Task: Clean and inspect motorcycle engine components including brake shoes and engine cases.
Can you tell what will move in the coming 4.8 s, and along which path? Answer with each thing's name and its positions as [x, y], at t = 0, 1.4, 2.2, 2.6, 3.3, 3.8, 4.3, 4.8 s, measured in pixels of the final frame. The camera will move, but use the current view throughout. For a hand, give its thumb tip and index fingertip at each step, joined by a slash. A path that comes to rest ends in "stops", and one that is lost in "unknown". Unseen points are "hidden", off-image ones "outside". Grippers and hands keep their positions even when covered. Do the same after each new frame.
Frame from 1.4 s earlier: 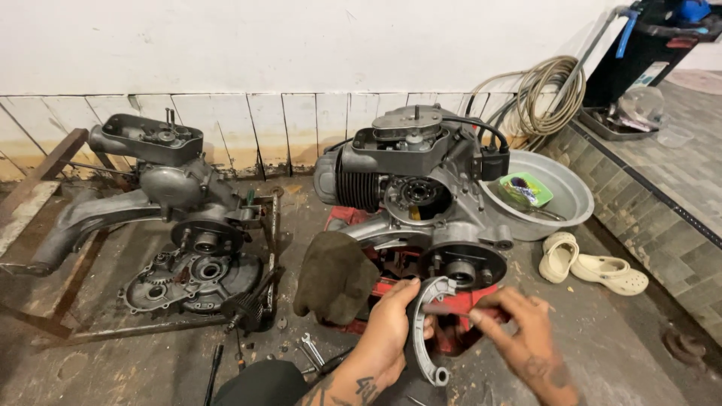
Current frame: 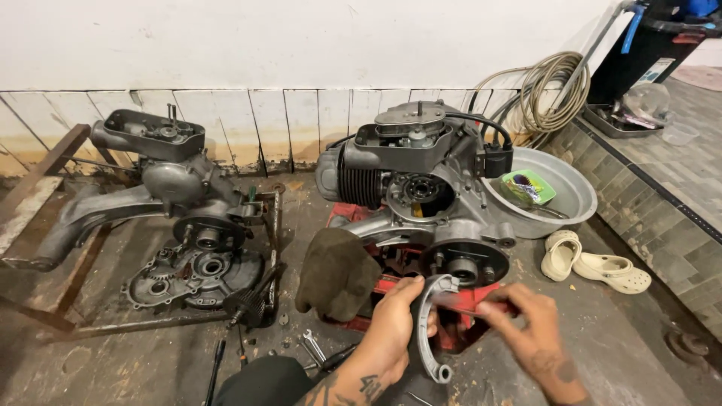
small red-handled brush: [474, 307] [485, 297] [496, 288] [483, 298] [482, 302] [475, 302] [479, 303] [474, 307]
right hand: [480, 310]/[485, 306] [493, 304]/[496, 298] [506, 296]/[510, 297] [488, 306]/[493, 300] [488, 308]/[489, 304] [482, 309]/[481, 306] [487, 310]/[489, 305] [481, 311]/[484, 307]

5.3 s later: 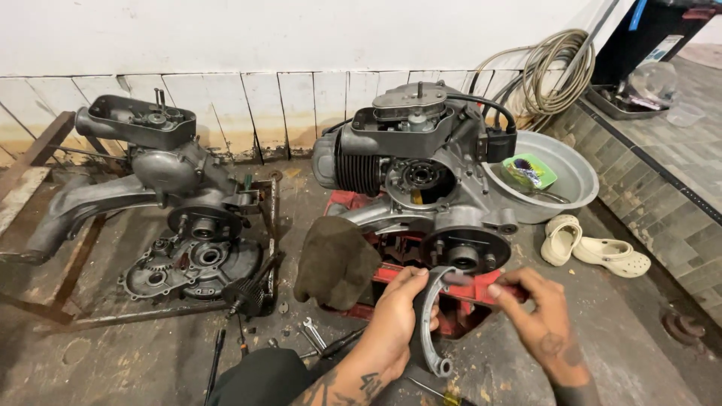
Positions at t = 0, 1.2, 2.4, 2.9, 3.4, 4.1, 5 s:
curved metal brake shoe: [424, 320] [423, 319] [425, 326] [424, 323] [411, 305] [422, 319] [423, 323]
small red-handled brush: [483, 285] [469, 304] [464, 316] [462, 320] [461, 332] [471, 294] [469, 300]
left hand: [422, 275]/[430, 279] [420, 274]/[429, 274] [423, 281]/[438, 279] [421, 277]/[433, 279] [405, 261]/[416, 268] [417, 272]/[428, 275] [418, 278]/[430, 278]
right hand: [491, 290]/[492, 289] [474, 312]/[480, 310] [474, 319]/[483, 311] [471, 323]/[483, 316] [467, 335]/[482, 327] [479, 301]/[495, 296] [476, 306]/[487, 303]

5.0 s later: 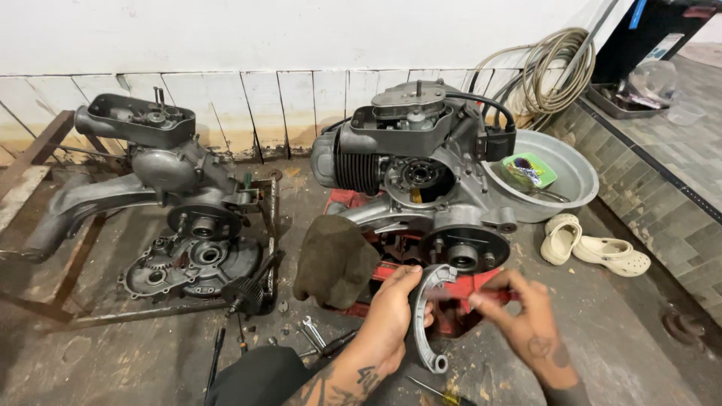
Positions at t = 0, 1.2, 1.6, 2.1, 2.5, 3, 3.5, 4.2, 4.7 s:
curved metal brake shoe: [419, 318] [418, 318] [408, 302] [424, 322] [421, 317] stops
small red-handled brush: [465, 294] [456, 323] [457, 329] [471, 291] [478, 281] [483, 273] [465, 293] [469, 290] [494, 272]
left hand: [414, 273]/[425, 273] [416, 271]/[427, 277] [402, 258]/[411, 266] [421, 275]/[433, 281] [417, 269]/[424, 278] stops
right hand: [471, 300]/[482, 297] [461, 328]/[471, 319] [465, 333]/[476, 327] [478, 299]/[493, 295] [487, 287]/[498, 287] [494, 281]/[500, 280] [473, 301]/[483, 298] [478, 299]/[491, 294] [504, 280]/[511, 283]

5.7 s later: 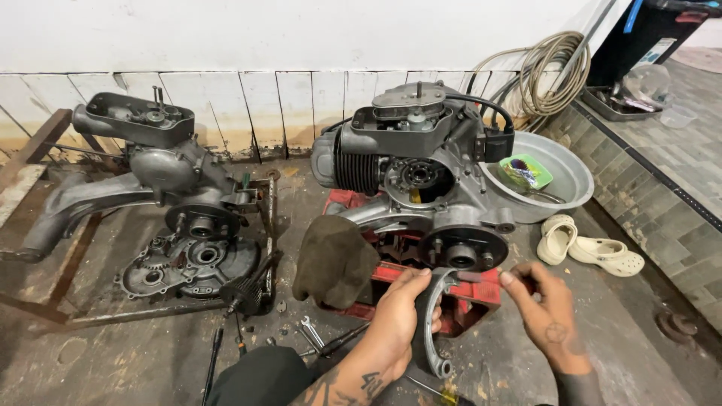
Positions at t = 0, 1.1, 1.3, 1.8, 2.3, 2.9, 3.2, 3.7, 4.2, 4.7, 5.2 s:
small red-handled brush: [494, 277] [495, 279] [475, 298] [497, 278] [494, 289] [489, 286] [490, 283] [476, 294] [491, 283] [472, 301] [494, 282]
right hand: [504, 280]/[507, 282] [505, 283]/[505, 284] [486, 295]/[484, 298] [507, 280]/[508, 283] [503, 285]/[507, 277] [498, 282]/[498, 291] [500, 280]/[501, 286] [485, 287]/[486, 297] [503, 278]/[506, 283] [485, 291]/[485, 299] [507, 275]/[508, 281]

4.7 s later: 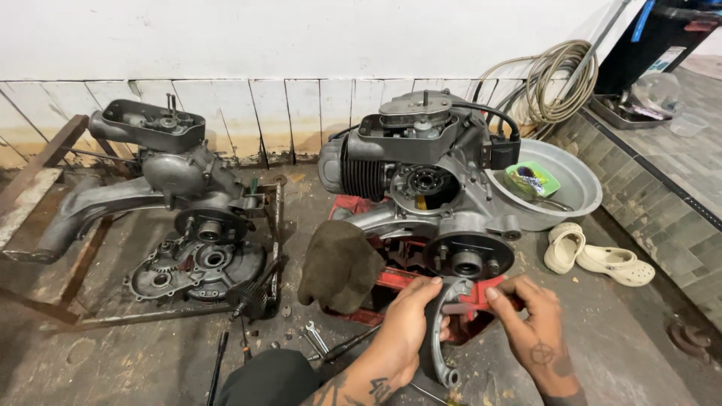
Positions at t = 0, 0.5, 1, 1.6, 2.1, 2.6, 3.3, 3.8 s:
small red-handled brush: [478, 306] [500, 287] [482, 304] [498, 292] [466, 334] [471, 337] [500, 288] [478, 305]
right hand: [491, 295]/[491, 304] [514, 280]/[514, 286] [492, 293]/[493, 301] [509, 283]/[512, 287] [471, 319]/[484, 321] [476, 318]/[488, 323] [514, 280]/[517, 285] [487, 292]/[492, 303]

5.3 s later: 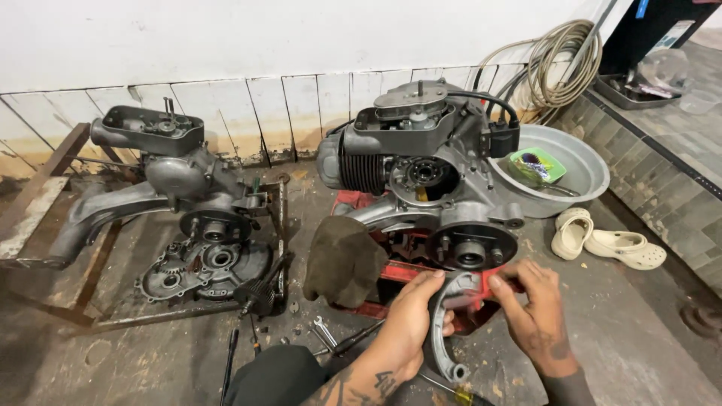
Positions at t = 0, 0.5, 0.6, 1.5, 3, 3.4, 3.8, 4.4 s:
curved metal brake shoe: [437, 325] [435, 319] [436, 320] [437, 323] [436, 327] [436, 326] [444, 321] [489, 309]
small red-handled brush: [481, 297] [500, 272] [494, 278] [504, 279] [493, 291] [497, 287] [510, 284] [518, 283]
left hand: [436, 275]/[450, 282] [435, 272]/[441, 278] [436, 271]/[441, 279] [441, 274]/[450, 283] [435, 275]/[447, 279] [437, 278]/[448, 280] [450, 280]/[459, 286] [497, 327]/[484, 278]
right hand: [492, 283]/[496, 286] [513, 268]/[510, 269] [505, 270]/[503, 282] [518, 268]/[517, 269] [503, 276]/[505, 282] [504, 274]/[507, 275] [522, 268]/[519, 273] [526, 267]/[521, 279]

